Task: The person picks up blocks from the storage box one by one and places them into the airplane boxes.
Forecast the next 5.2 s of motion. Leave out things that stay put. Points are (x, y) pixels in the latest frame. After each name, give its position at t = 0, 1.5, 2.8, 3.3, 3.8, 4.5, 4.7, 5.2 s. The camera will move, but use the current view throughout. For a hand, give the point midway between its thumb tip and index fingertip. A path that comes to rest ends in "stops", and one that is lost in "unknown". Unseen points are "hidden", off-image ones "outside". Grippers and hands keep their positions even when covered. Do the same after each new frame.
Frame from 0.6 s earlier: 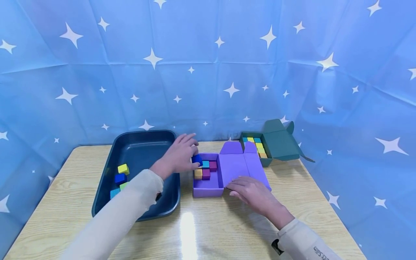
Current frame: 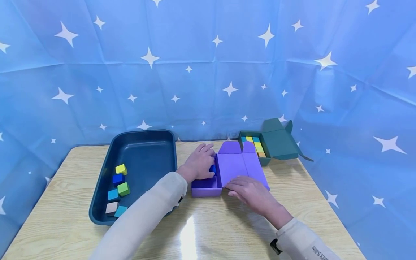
yellow block: (121, 170) (121, 170) (121, 170) (123, 170) (121, 168) (145, 155) (161, 155) (189, 163)
left hand: (218, 170) (219, 172) (128, 165) (126, 170) (125, 168) (148, 155) (164, 155) (194, 163)

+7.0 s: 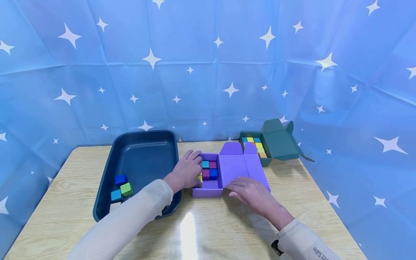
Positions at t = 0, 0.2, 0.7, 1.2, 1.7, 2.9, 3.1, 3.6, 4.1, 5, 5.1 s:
dark blue block: (121, 180) (121, 180) (121, 180) (121, 180) (121, 178) (164, 155) (181, 156) (204, 173) (206, 179) stops
left hand: (204, 178) (198, 171) (146, 159) (129, 174) (125, 178) (170, 155) (187, 157) (210, 173) (210, 180) stops

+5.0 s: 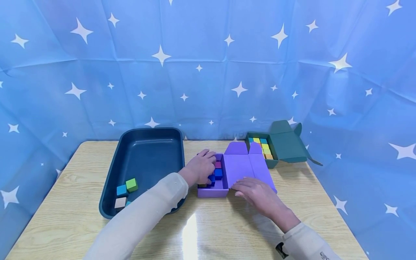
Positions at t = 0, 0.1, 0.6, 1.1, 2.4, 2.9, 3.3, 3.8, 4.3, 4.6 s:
lime green block: (131, 185) (131, 185) (131, 185) (131, 185) (132, 185) (135, 178) (145, 169) (177, 161) (209, 167) (217, 176)
left hand: (216, 178) (215, 179) (200, 170) (164, 158) (137, 185) (139, 178) (150, 169) (182, 160) (213, 168) (222, 176)

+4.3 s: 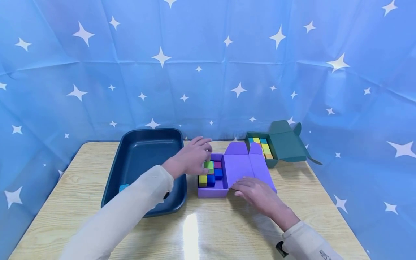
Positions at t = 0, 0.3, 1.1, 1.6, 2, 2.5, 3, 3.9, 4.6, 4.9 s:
lime green block: (209, 167) (217, 175) (220, 179) stops
left hand: (213, 168) (222, 175) (224, 180) (225, 178) (220, 174) (191, 160) (156, 163) (129, 188) (128, 190) (129, 186)

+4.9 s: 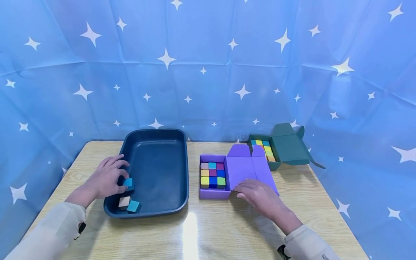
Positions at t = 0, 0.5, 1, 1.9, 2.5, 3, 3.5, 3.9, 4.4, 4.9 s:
teal block: (129, 184) (143, 164) (190, 167) (208, 184) (206, 184) stops
left hand: (132, 185) (148, 167) (194, 168) (213, 185) (211, 186) (210, 183) (211, 181) (200, 171) (156, 171) (137, 197)

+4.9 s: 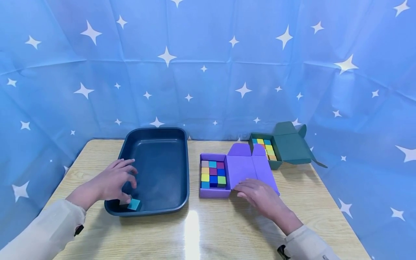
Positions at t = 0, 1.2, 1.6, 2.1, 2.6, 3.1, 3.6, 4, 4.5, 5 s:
beige wooden block: (125, 201) (126, 198) (129, 183) (158, 165) (209, 171) (217, 182) (215, 184) stops
left hand: (138, 196) (128, 199) (131, 184) (160, 166) (211, 172) (221, 184) (218, 185) (216, 187) (216, 187) (202, 166)

